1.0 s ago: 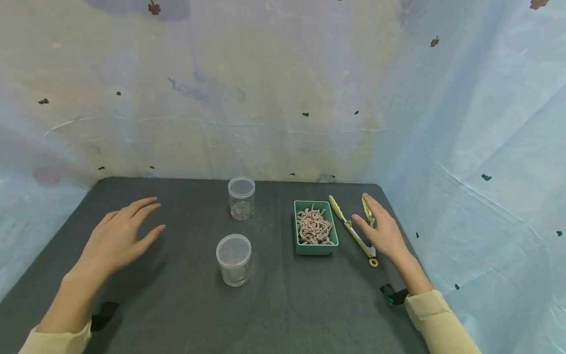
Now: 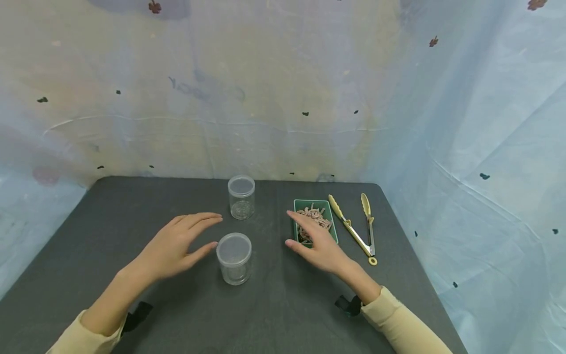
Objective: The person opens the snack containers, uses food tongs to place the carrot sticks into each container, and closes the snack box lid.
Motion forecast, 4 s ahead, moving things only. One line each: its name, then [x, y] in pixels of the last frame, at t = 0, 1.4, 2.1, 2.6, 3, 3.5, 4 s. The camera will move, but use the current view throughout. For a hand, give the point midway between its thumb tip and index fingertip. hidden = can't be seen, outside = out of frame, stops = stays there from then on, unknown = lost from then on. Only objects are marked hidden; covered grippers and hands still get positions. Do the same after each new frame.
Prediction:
left hand: [215, 234] [232, 252] stops
right hand: [283, 228] [237, 259] stops

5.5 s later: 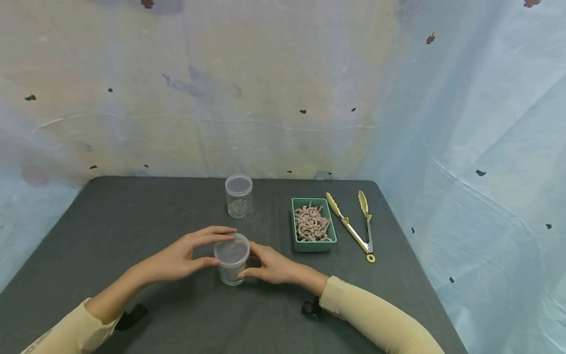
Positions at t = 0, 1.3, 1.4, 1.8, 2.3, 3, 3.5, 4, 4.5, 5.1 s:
translucent round plastic lid: [232, 248] [231, 249] [230, 250] [230, 250] [231, 249] [230, 250] [229, 250] [229, 249] [226, 244] [200, 231]
left hand: [223, 252] [231, 254] [231, 254] [228, 253] [230, 255] [231, 255] [230, 257] [232, 255] [229, 249] [201, 235]

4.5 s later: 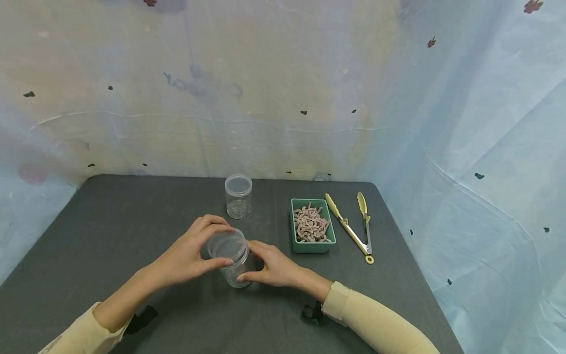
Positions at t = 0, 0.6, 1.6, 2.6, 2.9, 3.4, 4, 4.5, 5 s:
translucent round plastic lid: [226, 244] [200, 230] [174, 249] [173, 261] stops
left hand: [228, 249] [201, 234] [174, 250] [176, 261] [186, 232] [212, 193] [232, 182] stops
right hand: [232, 262] [233, 263] [234, 262] [236, 265] [244, 247] [256, 202] [246, 194] [241, 194] [241, 195]

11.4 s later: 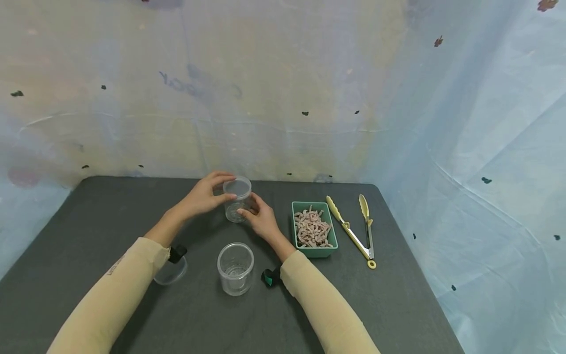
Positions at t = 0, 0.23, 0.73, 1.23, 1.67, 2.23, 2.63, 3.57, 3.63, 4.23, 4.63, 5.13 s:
translucent round plastic lid: [237, 187] [237, 186] [237, 187] [237, 187] [237, 187] [230, 180] [208, 181] [189, 208] stops
left hand: [231, 188] [229, 186] [229, 190] [232, 187] [232, 187] [224, 180] [202, 181] [186, 209] [185, 209] [185, 212] [186, 202] [200, 197]
right hand: [240, 200] [240, 200] [240, 201] [240, 201] [240, 200] [240, 201] [240, 201] [240, 202] [240, 202] [241, 202] [245, 197] [265, 185]

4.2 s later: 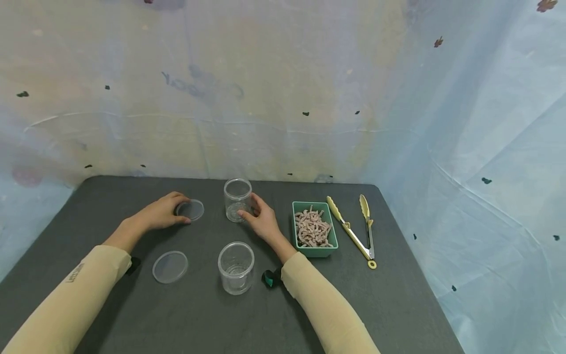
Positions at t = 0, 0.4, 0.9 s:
left hand: [186, 211] [188, 201] [201, 196]
right hand: [242, 202] [245, 196] [266, 184]

